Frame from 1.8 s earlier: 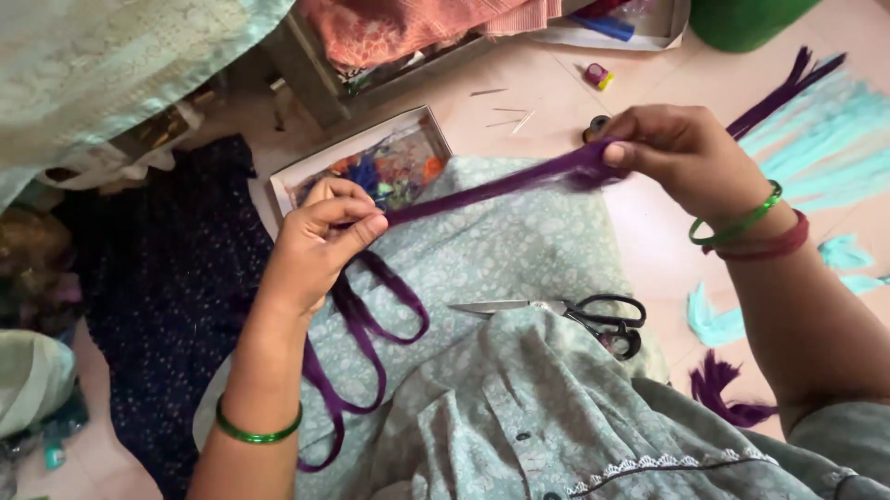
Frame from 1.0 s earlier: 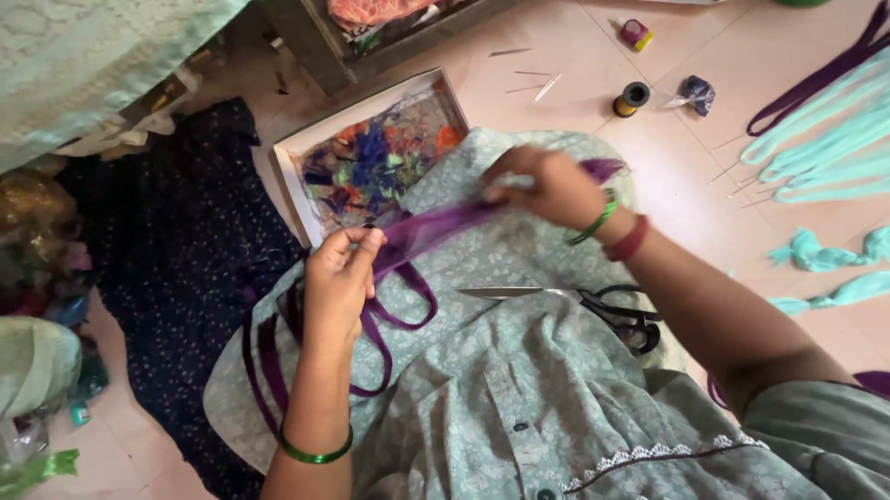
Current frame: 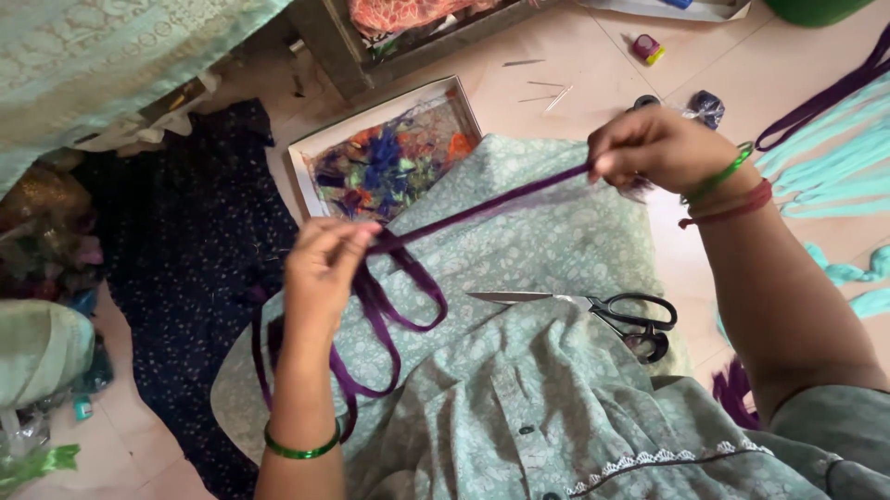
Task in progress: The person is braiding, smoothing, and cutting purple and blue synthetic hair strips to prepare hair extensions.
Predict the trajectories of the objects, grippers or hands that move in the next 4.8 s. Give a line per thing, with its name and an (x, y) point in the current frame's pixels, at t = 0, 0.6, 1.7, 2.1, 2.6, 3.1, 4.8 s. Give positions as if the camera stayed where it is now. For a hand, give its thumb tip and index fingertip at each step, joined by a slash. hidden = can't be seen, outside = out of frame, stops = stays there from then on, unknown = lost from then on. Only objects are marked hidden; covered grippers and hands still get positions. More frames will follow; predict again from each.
purple fiber strand bundle: (480, 208) (425, 191) (402, 230) (391, 242) (403, 277) (400, 270) hidden
thin purple thread wisp: hidden (458, 203) (569, 226) (447, 317) (476, 360) (515, 337) hidden
left hand: (362, 233)/(364, 225) (363, 249)/(375, 255) (358, 275)/(371, 288) (346, 329)/(361, 329) (371, 381)/(381, 378) (376, 364)/(393, 359) unknown
right hand: (599, 166)/(597, 176) (487, 126)/(496, 124) (409, 318)/(411, 298) (539, 291)/(533, 290) (552, 334)/(542, 327) (613, 329)/(600, 318) unknown

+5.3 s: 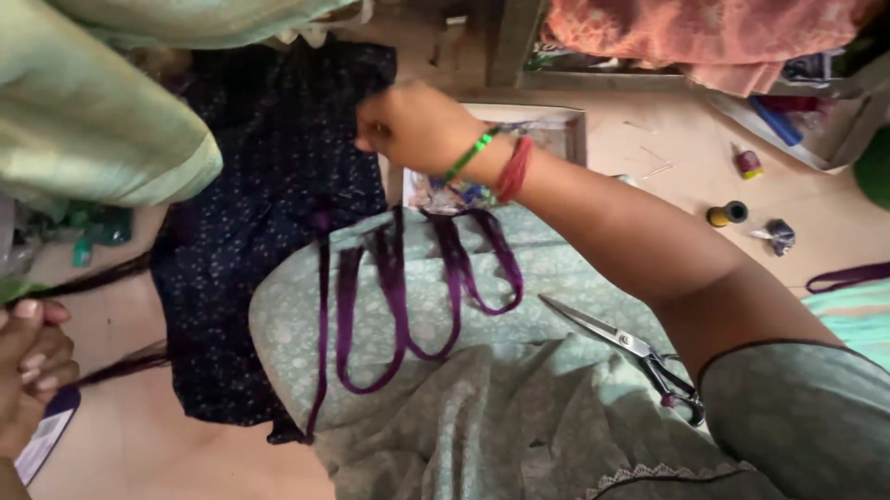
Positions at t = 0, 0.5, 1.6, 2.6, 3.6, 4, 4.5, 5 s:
purple fiber strand bundle: (104, 278) (278, 249) (647, 275) (591, 283) (625, 267) (455, 281) (378, 304) (409, 314)
turquoise comb: hidden hidden (682, 315) (650, 252) (722, 308) stops
thin purple thread wisp: hidden (466, 120) (499, 131) stops
left hand: (37, 303)/(57, 322) (281, 260)/(294, 270) (573, 281)/(562, 276) (515, 305)/(508, 301) (520, 295)/(513, 294) (348, 292)/(341, 284) (551, 251)/(554, 223) (561, 246)/(552, 244)
right hand: (367, 139)/(375, 135) (526, 148)/(525, 132) (672, 321)/(692, 310) (687, 312)/(687, 288) (536, 319)/(535, 281) (552, 269)/(545, 279) (542, 258)/(537, 260) (588, 246)/(584, 250)

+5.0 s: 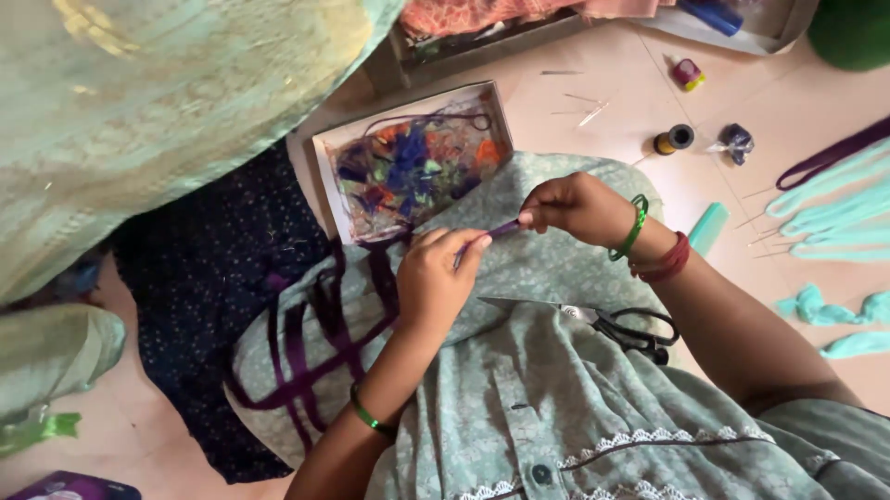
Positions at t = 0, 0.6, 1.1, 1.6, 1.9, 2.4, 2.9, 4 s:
purple fiber strand bundle: (355, 350) (300, 371) (294, 369) (291, 367) (280, 369) (332, 352) (339, 356) (335, 314)
black-handled scissors: (584, 314) (608, 308) (543, 270) (494, 254) (574, 269) (564, 277) stops
left hand: (486, 237)/(478, 237) (436, 193)/(433, 199) (393, 196)/(397, 196) (390, 203)/(392, 202) (408, 191)/(400, 189) (482, 230)/(483, 230) (503, 233)/(510, 214) (477, 183)/(477, 184)
right hand: (526, 221)/(526, 224) (664, 362)/(647, 319) (583, 328)/(585, 320) (524, 305)/(532, 309) (616, 325)/(605, 293) (516, 248)/(511, 198) (530, 234)/(518, 229) (595, 134)/(576, 122)

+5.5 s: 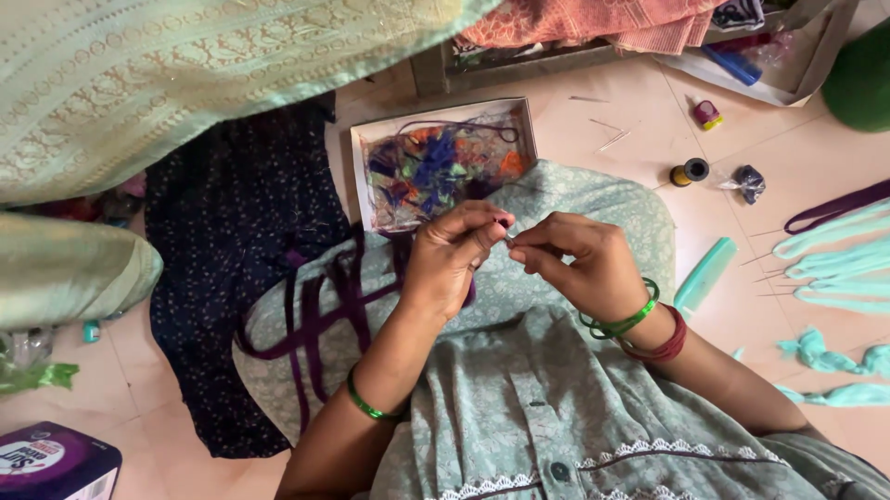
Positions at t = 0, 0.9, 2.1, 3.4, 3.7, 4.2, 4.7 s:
purple fiber strand bundle: (327, 319) (337, 322) (494, 250) (490, 240) (480, 228) (486, 246) (529, 235)
steel needle: (508, 240) (505, 239) (506, 283) (509, 272) (505, 255) hidden hidden
left hand: (498, 231)/(499, 223) (510, 245)/(509, 242) (511, 263)/(516, 257) (461, 234)/(455, 218) (507, 261)/(507, 263) (458, 237)/(453, 193) (473, 257)/(486, 238)
right hand: (517, 255)/(519, 247) (535, 213)/(517, 197) (523, 252)/(519, 226) (529, 256)/(530, 253) (515, 247)/(517, 250) (516, 265)/(519, 267) (580, 223)/(575, 225)

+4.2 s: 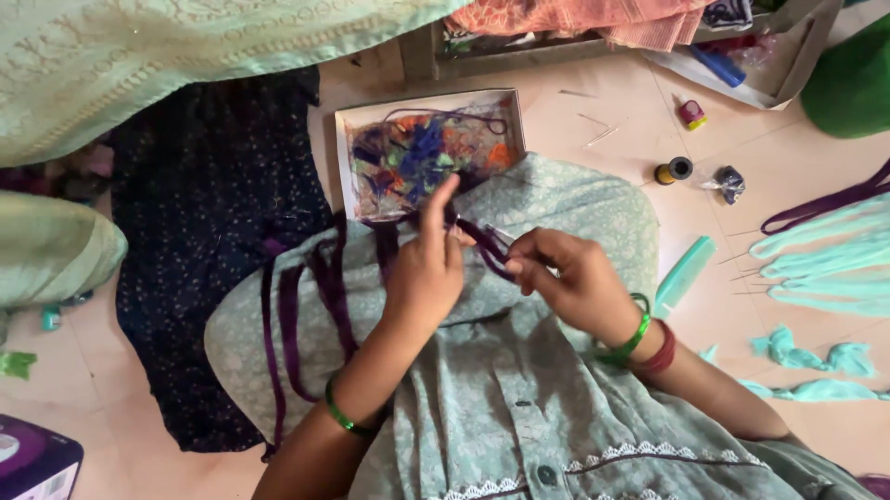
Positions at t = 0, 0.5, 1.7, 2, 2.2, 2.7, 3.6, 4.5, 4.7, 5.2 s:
purple fiber strand bundle: (483, 240) (532, 232) (499, 233) (534, 157) (555, 176) (776, 217) (809, 212) (845, 194) stops
purple fiber strand bundle: (392, 247) (392, 247) (392, 247) (392, 247) (392, 247) (392, 247) (447, 256) (417, 257) (404, 263) (374, 269)
steel needle: hidden hidden (548, 156) (564, 176) (625, 103) hidden hidden hidden (763, 217) (763, 217)
left hand: (454, 231)/(451, 185) (472, 251)/(486, 232) (530, 142)/(529, 161) (482, 76)/(467, 118) (569, 187)/(571, 138) (495, 270)/(485, 275) (462, 319)/(450, 292) (310, 281)/(297, 283) (278, 292)/(265, 295) (537, 253)/(538, 216)
right hand: (513, 261)/(516, 263) (579, 220)/(573, 222) (554, 172)/(575, 163) (575, 178)/(582, 164) (610, 118)/(626, 103) outside (736, 210)/(730, 198) (549, 232)/(544, 237) (549, 237)/(541, 239) (534, 241)/(539, 246)

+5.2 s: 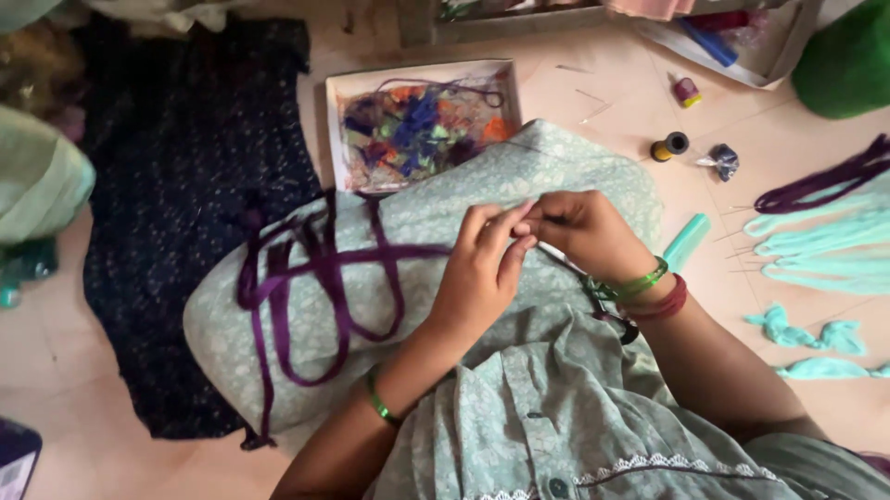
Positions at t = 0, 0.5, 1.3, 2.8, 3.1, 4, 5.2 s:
purple fiber strand bundle: (355, 257) (370, 253) (349, 261) (423, 211) (403, 219) (380, 243) (528, 246)
black-handled scissors: (584, 282) (584, 282) (583, 295) (584, 255) stops
steel needle: (591, 96) (591, 96) (591, 96) hidden (620, 106) (512, 255) (513, 266)
left hand: (530, 242)/(531, 202) (527, 246)/(518, 243) (477, 198)/(483, 196) (526, 230)/(524, 229) (522, 220)/(522, 216) (502, 248)/(499, 242) (518, 269)/(519, 265)
right hand: (525, 228)/(530, 233) (575, 236)/(571, 234) (607, 360)/(612, 349) (577, 89)/(568, 76) (611, 140)/(612, 109) (522, 266)/(521, 255) (550, 227)/(535, 227)

